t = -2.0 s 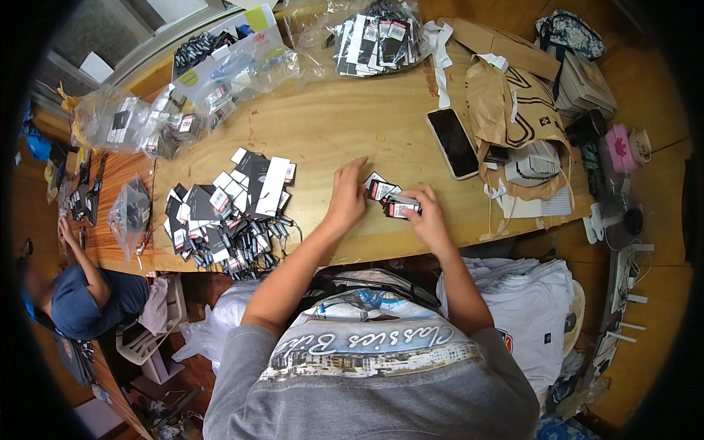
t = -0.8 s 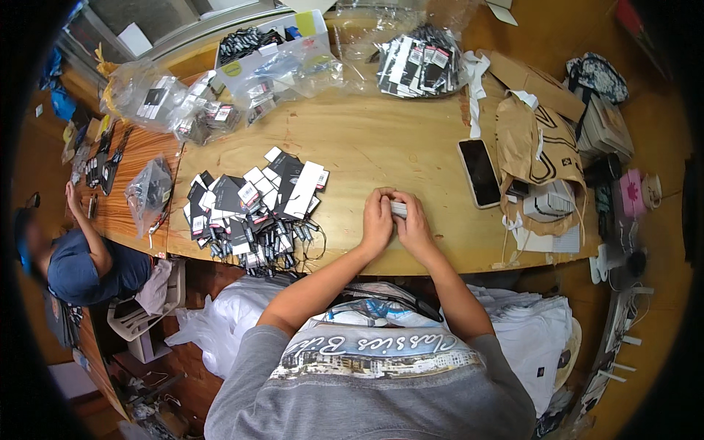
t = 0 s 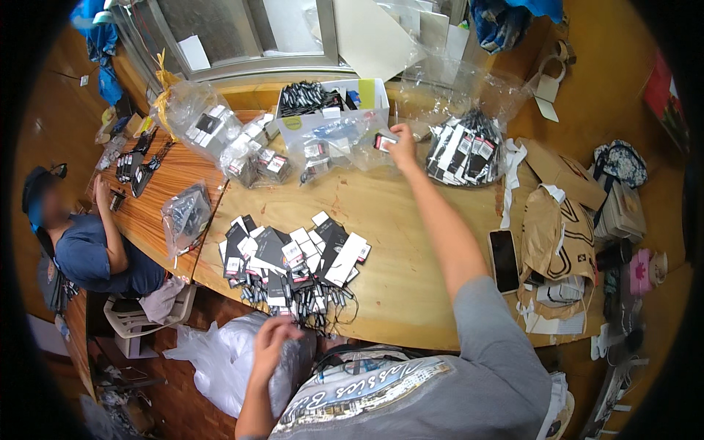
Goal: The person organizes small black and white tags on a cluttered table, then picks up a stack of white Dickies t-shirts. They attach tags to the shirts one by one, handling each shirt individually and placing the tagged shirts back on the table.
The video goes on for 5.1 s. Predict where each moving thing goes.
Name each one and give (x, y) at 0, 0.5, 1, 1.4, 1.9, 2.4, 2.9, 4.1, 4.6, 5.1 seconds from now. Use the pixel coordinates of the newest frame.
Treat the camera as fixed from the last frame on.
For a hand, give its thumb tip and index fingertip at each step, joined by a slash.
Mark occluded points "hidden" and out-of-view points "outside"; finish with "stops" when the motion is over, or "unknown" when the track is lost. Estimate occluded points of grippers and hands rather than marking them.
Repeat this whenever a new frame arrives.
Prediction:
small stack of barcode tags: (385, 142) (373, 155) stops
stack of white Dickies t-shirts: (557, 401) (557, 401) (557, 401) (557, 401) (557, 401) (557, 401) (557, 401) (557, 401) (578, 406) (566, 427)
left hand: (282, 328)/(285, 322) (255, 415)/(258, 417) (234, 382)/(236, 385) (228, 374)/(229, 377) (223, 369)/(224, 372) (212, 350)/(213, 354) (278, 331)/(275, 333) (514, 265)/(509, 228) (501, 355)/(508, 346) (489, 396)/(489, 388)
right hand: (385, 148)/(391, 132) (438, 257)/(436, 254) (405, 432)/(405, 430) (401, 437)/(399, 436) outside/(397, 439) outside (463, 379)/(465, 381) (470, 391)/(475, 381) (483, 432)/(483, 429) (482, 437)/(482, 433)

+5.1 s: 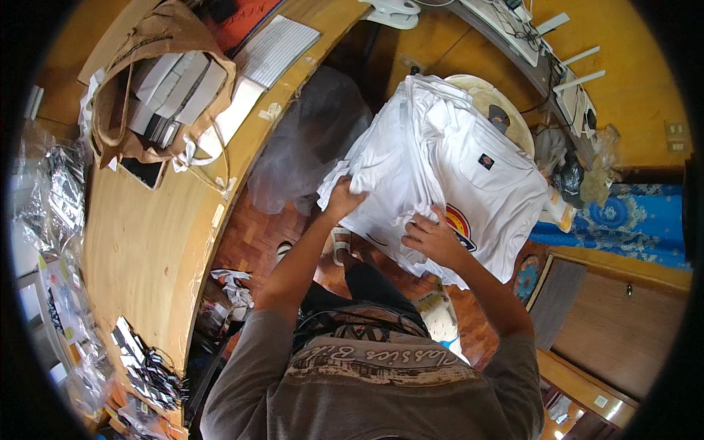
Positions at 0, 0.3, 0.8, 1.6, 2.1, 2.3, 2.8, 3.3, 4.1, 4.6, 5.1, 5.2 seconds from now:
stack of white Dickies t-shirts: (456, 181) (458, 190) (481, 194) (464, 263) (365, 330) (200, 364) (75, 270) (126, 258) (139, 249) stops
stack of white Dickies t-shirts: hidden hidden (423, 121) (423, 121) (423, 121) (423, 121) (423, 121) (423, 121) (423, 121) (444, 181) (453, 186) (462, 190)
left hand: (369, 195)/(362, 185) (413, 215)/(393, 186) (460, 235)/(456, 213) (376, 289)/(370, 251) outside/(165, 414) unknown
right hand: (415, 243)/(409, 240) (410, 231)/(419, 221) (451, 261)/(419, 246) (531, 298)/(522, 273) (476, 264)/(448, 236) (325, 300)/(278, 220) (51, 150)/(70, 84) (190, 210)/(190, 186) (376, 220)/(377, 212) (452, 276)/(455, 274) (417, 251)/(410, 241) (418, 241)/(406, 230)

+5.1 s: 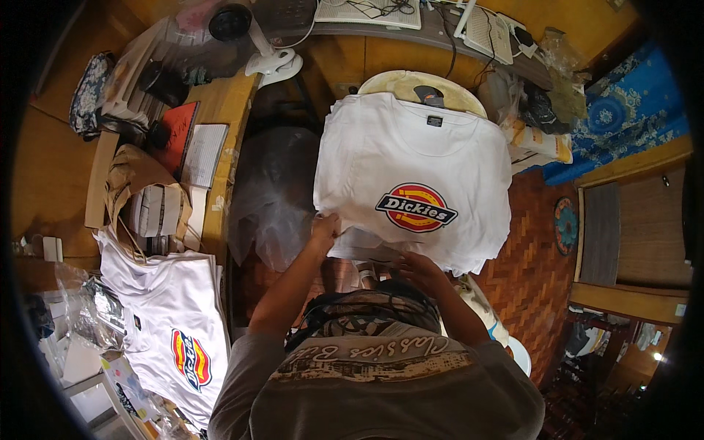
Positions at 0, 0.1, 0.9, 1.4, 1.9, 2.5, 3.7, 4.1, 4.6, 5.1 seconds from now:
stack of white Dickies t-shirts: (416, 181) (415, 184) (418, 175) (413, 182) (429, 171) (434, 179) (432, 179) (430, 186) (421, 216) (427, 212)
left hand: (338, 211)/(332, 206) (366, 181)/(368, 177) (390, 120)/(396, 93) (342, 205)/(317, 192) (427, 218)/(409, 192) (401, 207)/(381, 181) (406, 217)/(376, 194) (380, 207)/(391, 208) (352, 265)/(362, 261) (397, 265)/(399, 261)
right hand: (408, 257)/(402, 250) (401, 249)/(389, 243) (490, 247)/(488, 240) (411, 223)/(414, 211) (400, 186)/(411, 176) (417, 178)/(425, 168) (363, 184)/(380, 153) (435, 245)/(421, 248) (471, 264)/(458, 245) (495, 259)/(482, 241)

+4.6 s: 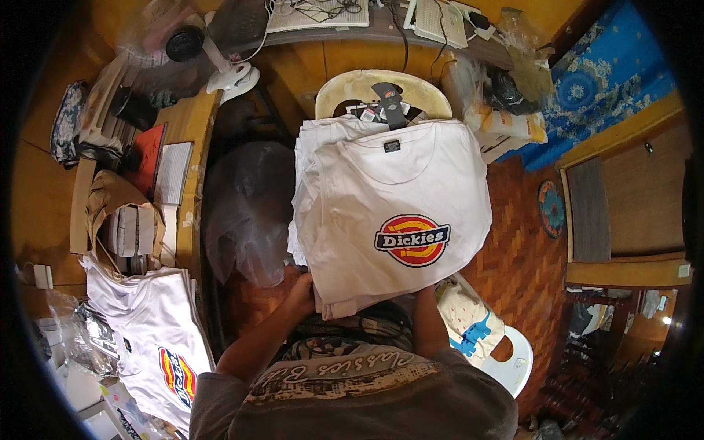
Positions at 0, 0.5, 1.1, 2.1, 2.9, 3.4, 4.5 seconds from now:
stack of white Dickies t-shirts: (396, 214) (403, 210) (386, 96) (90, 367) (174, 335) (166, 362) (166, 362)
left hand: (324, 268)/(335, 263) (371, 264)/(375, 261) (119, 114)/(146, 82) unknown
right hand: (453, 258)/(437, 240) (476, 249)/(462, 233) (613, 115)/(600, 90) unknown

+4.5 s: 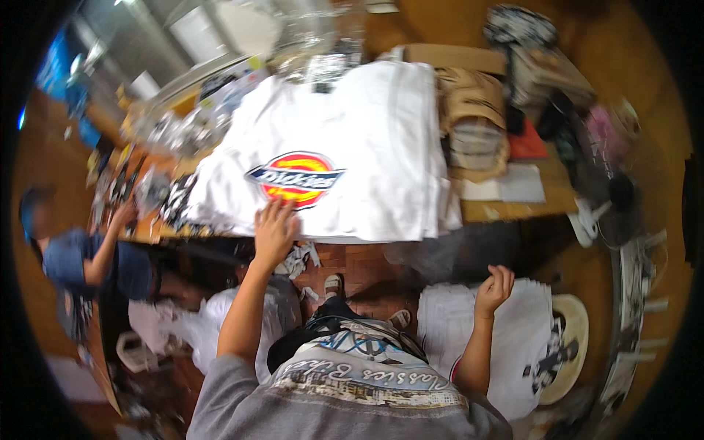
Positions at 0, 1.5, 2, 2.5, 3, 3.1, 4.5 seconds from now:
black and white hang tag with string: hidden (196, 153) (168, 134) (196, 147) (297, 133) (310, 126) (374, 126)
left hand: (288, 218)/(285, 200) (190, 151)/(191, 154) (158, 136)/(163, 137) (194, 152)/(191, 156) (285, 104)/(286, 101) (307, 96)/(309, 92) (312, 116)/(311, 113)
right hand: (495, 273)/(492, 268) (362, 125)/(362, 108) (201, 155)/(201, 151) (283, 130)/(286, 132) (382, 71)/(382, 71) (388, 46)/(387, 45) (332, 108)/(335, 109)

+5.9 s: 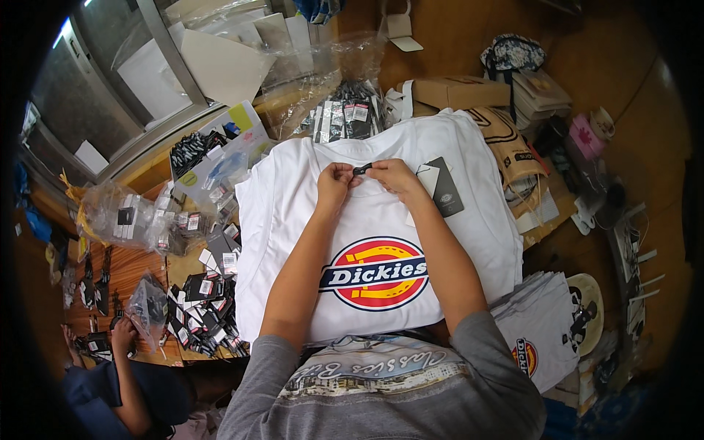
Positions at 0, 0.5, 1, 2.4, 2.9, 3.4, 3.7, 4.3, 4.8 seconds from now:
black and white hang tag with string: (438, 187) (435, 189) (421, 206) (412, 234) (410, 236) (413, 238) (409, 243) stops
left hand: (349, 172)/(351, 167) (357, 175)/(356, 176) (343, 182)/(339, 180) (359, 185)/(358, 183) (371, 183)/(359, 172) (370, 185)/(358, 174) (371, 186)/(360, 176) (378, 191)/(366, 179) (373, 198)/(370, 182)
right hand: (366, 173)/(366, 176) (365, 175)/(366, 175) (418, 183)/(422, 169) (381, 200)/(388, 197) (380, 201)/(381, 188) (382, 209)/(389, 204) (382, 206)/(385, 201) (381, 204)/(382, 199) (375, 203)/(379, 201)

